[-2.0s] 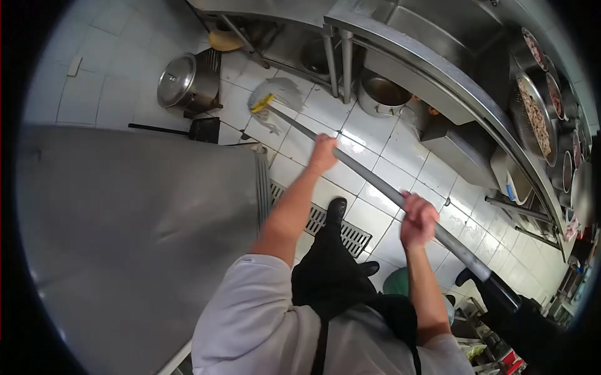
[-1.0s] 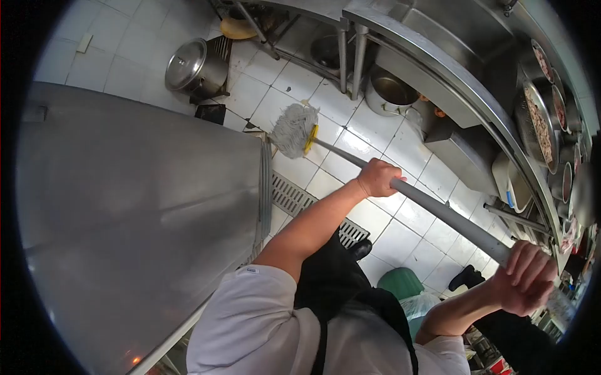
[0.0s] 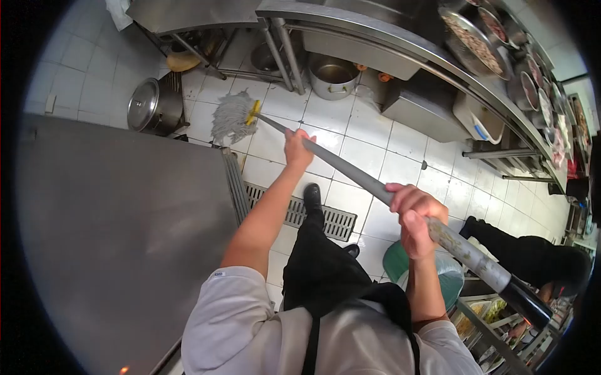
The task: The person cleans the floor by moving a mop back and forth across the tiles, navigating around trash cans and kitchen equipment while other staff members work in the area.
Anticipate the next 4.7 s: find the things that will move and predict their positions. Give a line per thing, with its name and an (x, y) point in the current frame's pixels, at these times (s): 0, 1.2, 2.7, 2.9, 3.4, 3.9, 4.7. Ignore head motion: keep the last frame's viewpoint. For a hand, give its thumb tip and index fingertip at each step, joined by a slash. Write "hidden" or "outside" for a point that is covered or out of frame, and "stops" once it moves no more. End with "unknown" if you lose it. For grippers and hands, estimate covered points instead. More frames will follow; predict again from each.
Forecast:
string mop with grey handle and yellow clamp: (325, 156) (422, 357) (378, 336) (398, 355) outside (400, 358) outside
left hand: (315, 138)/(307, 138) (416, 325)/(412, 318) (364, 296)/(357, 297) (394, 317)/(387, 316) (410, 361)/(405, 360) (400, 344)/(398, 343) (397, 371)/(395, 370)
right hand: (408, 213)/(410, 224) outside outside outside outside outside outside

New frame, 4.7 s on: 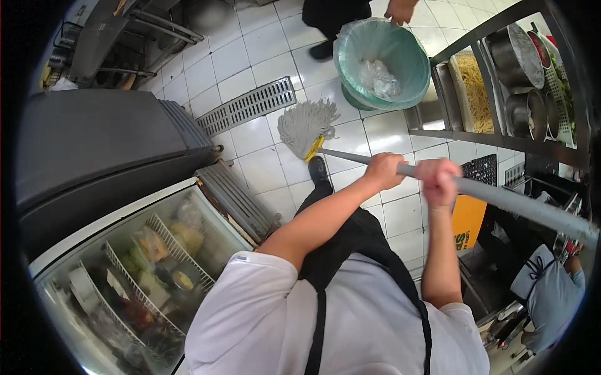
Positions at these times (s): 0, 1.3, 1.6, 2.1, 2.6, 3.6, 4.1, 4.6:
string mop with grey handle and yellow clamp: (408, 171) (296, 170) (332, 155) (324, 149) (310, 137) (225, 85) (174, 105) (183, 147)
left hand: (406, 169)/(399, 168) (286, 156)/(278, 160) (324, 130)/(314, 134) (326, 125)/(314, 132) (308, 114)/(299, 121) (273, 66)/(266, 75) (227, 79)/(226, 89) unknown
right hand: (442, 171)/(439, 181) (354, 201)/(361, 208) (421, 218)/(430, 221) (547, 290)/(532, 279) (517, 257)/(505, 256) unknown

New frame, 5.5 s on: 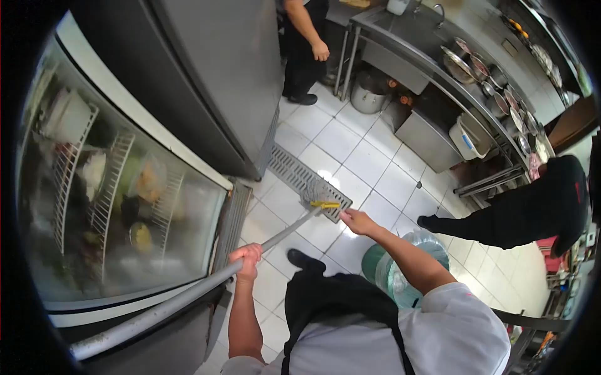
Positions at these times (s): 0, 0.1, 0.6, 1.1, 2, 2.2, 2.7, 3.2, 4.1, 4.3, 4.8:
string mop with grey handle and yellow clamp: (269, 244) (256, 245) (247, 228) (265, 193) (278, 185) (277, 172) (263, 184) (256, 209) (261, 194) (269, 185) (268, 187)
left hand: (251, 246)/(248, 260) (243, 249)/(239, 261) (239, 240)/(237, 250) (253, 199)/(254, 214) (265, 191)/(263, 204) (265, 176)/(263, 188) (250, 191)/(250, 205) (247, 219)/(249, 231) (273, 165)/(275, 171) (281, 159)/(281, 164) (294, 161)/(289, 168)
right hand: (340, 213)/(344, 215) (355, 232)/(361, 232) (389, 221)/(392, 234) (363, 179)/(364, 191) (381, 196)/(384, 203) (376, 189)/(379, 195) (353, 157)/(356, 163) (365, 164)/(371, 167) (275, 194)/(275, 189) (282, 186)/(281, 181) (283, 189)/(282, 185)

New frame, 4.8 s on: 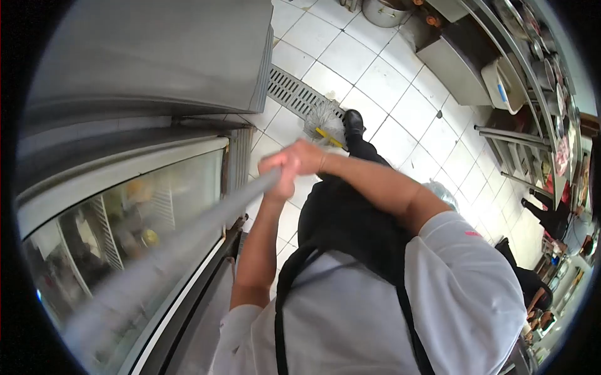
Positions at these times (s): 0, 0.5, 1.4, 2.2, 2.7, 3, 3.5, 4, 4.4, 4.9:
string mop with grey handle and yellow clamp: (263, 183) (307, 165) (245, 193) (249, 176) (566, 97) hidden hidden (548, 181) (544, 210) (542, 215)
left hand: (290, 158)/(285, 167) (250, 247)/(258, 254) (227, 214)/(234, 228) (191, 181)/(199, 197) unknown
right hand: (283, 169)/(281, 162) (266, 214)/(264, 200) (375, 115)/(385, 117) (406, 166)/(411, 165) (415, 197)/(415, 200) (468, 179)/(464, 183) unknown

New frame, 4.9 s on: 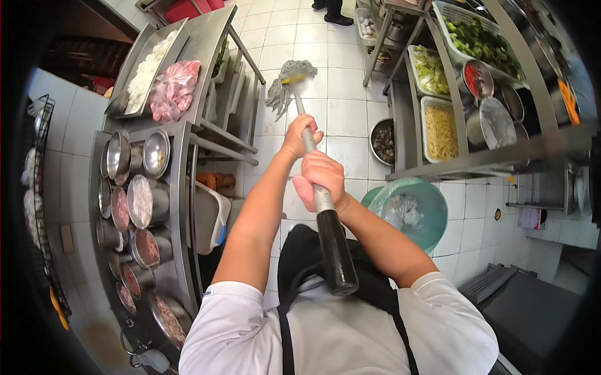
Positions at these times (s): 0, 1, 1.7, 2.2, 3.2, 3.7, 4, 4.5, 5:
string mop with grey handle and yellow clamp: (309, 142) outside outside outside outside outside outside outside outside
left hand: (321, 133)/(311, 132) outside outside outside outside outside outside outside outside
right hand: (296, 175)/(313, 183) outside outside outside outside outside outside outside outside

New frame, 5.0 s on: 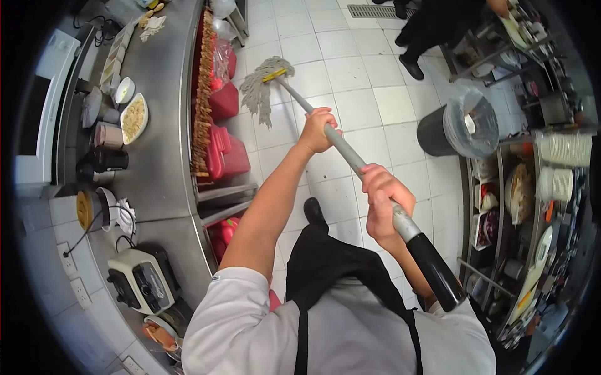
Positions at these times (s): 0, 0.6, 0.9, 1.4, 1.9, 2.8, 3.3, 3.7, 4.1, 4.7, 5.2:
string mop with grey handle and yellow clamp: (340, 143) (283, 7) outside outside outside outside outside outside outside outside outside
left hand: (336, 132)/(330, 128) (294, 22)/(284, 21) outside outside outside outside outside outside outside outside outside
right hand: (376, 191)/(377, 200) outside outside outside outside outside outside outside outside unknown

